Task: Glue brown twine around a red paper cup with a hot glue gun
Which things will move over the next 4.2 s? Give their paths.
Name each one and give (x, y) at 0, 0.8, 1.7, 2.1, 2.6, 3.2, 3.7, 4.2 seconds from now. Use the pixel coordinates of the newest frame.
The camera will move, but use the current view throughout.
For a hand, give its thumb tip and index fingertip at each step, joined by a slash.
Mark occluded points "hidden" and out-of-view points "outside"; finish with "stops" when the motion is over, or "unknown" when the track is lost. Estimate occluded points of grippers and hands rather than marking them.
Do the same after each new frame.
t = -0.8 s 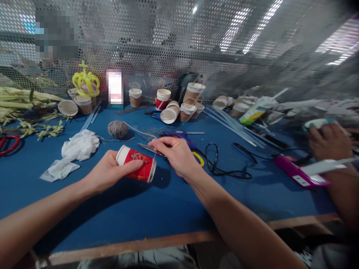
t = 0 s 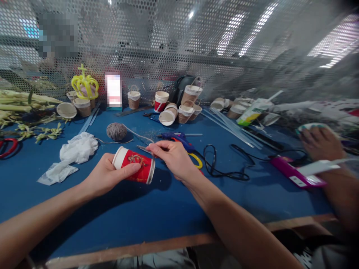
red paper cup: (135, 165) (133, 164) (132, 163) (130, 156) (133, 155) (129, 158) (132, 164) (129, 160)
left hand: (141, 166)/(141, 170) (139, 165)/(137, 171) (136, 157)/(137, 159) (134, 166)/(135, 167) (137, 166)/(141, 165) (132, 150)/(137, 154) (138, 157)/(139, 165) (135, 153)/(135, 160)
right hand: (148, 146)/(146, 151) (145, 149)/(144, 154) (145, 149)/(146, 156) (153, 135)/(150, 151) (151, 146)/(153, 153) (149, 150)/(151, 157) (146, 154)/(129, 152) (163, 133)/(162, 132)

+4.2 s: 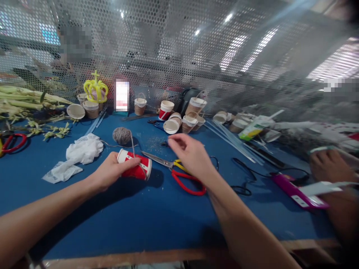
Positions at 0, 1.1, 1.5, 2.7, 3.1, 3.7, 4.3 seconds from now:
red paper cup: (135, 165) (131, 159) stops
blue hot glue gun: (166, 143) (187, 160) (182, 167) (184, 169) (184, 170) (182, 174) (183, 174)
left hand: (141, 159)/(140, 166) (137, 151)/(135, 158) stops
right hand: (169, 141)/(167, 140) (172, 170)/(177, 176) (171, 173)/(175, 174) (172, 174)/(178, 177) (173, 174)/(175, 175) (172, 177)/(174, 179) (174, 179)/(173, 178)

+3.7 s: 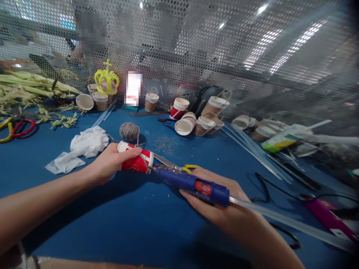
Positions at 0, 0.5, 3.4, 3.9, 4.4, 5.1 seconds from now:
blue hot glue gun: (195, 185) (196, 185) (200, 185) (206, 176) (202, 177) (202, 181)
left hand: (142, 149)/(142, 157) (143, 149)/(142, 157) (144, 151)/(142, 158) (146, 160)/(145, 166) (145, 154)/(145, 161) (145, 150)/(144, 158)
right hand: (183, 188)/(184, 190) (184, 189)/(184, 188) (186, 184)/(200, 196) (192, 178)/(198, 189) (188, 180)/(190, 182) (187, 185)/(188, 187)

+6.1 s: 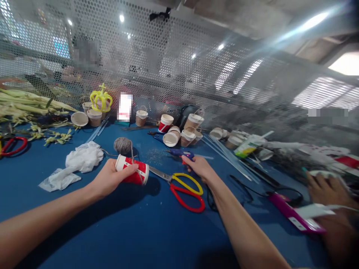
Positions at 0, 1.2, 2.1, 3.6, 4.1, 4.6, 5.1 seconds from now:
red paper cup: (132, 170) (136, 177) (139, 186) (139, 181) (136, 179) (138, 180) (138, 176)
ball of grey-brown twine: (123, 146) (115, 149) stops
left hand: (141, 166)/(139, 175) (143, 175)/(144, 175) (146, 184)/(145, 186) (142, 183)/(140, 186) (142, 172)/(144, 173) (142, 179)/(142, 178) (143, 184)/(145, 180)
right hand: (182, 156)/(189, 165) (162, 153)/(160, 157) (155, 153)/(155, 159) (149, 163)/(152, 170) (145, 167)/(151, 171) (146, 167)/(151, 171) (152, 157)/(152, 169)

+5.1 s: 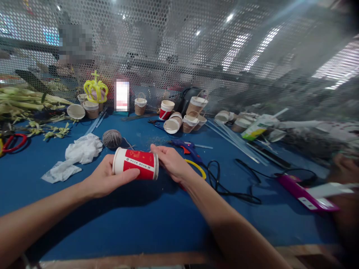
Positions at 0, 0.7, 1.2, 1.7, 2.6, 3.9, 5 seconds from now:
red paper cup: (136, 164) (130, 159) (130, 157) (131, 158) (134, 157) (131, 161) (130, 157)
blue hot glue gun: (186, 147) (186, 147) (186, 147) (186, 147) (186, 147) (186, 147) (192, 137)
left hand: (141, 172)/(143, 167) (134, 150)/(138, 152) (137, 153)/(140, 153) (137, 155)/(140, 154) (136, 152)/(142, 152) (137, 155)/(137, 160) (135, 151)/(135, 154)
right hand: (150, 145)/(152, 157) (146, 157)/(149, 157) (150, 156)/(150, 161) (150, 159)/(150, 164) (150, 153)/(153, 159) (198, 126)/(194, 148) (193, 150)/(191, 146)

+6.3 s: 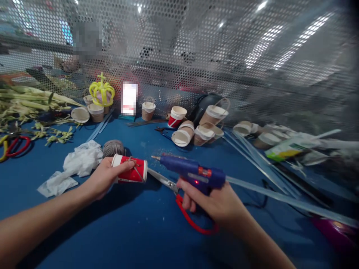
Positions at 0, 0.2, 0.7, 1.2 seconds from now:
red paper cup: (130, 169) (130, 173) (129, 177) (129, 178)
blue hot glue gun: (194, 173) (190, 184) (185, 192) (183, 194)
left hand: (136, 163)/(135, 167) (137, 165)/(135, 171) (137, 168)/(134, 178) (137, 169)/(133, 178)
right hand: (176, 182)/(183, 197) (173, 194)/(186, 211) (176, 202)/(184, 215) (175, 204)/(184, 215)

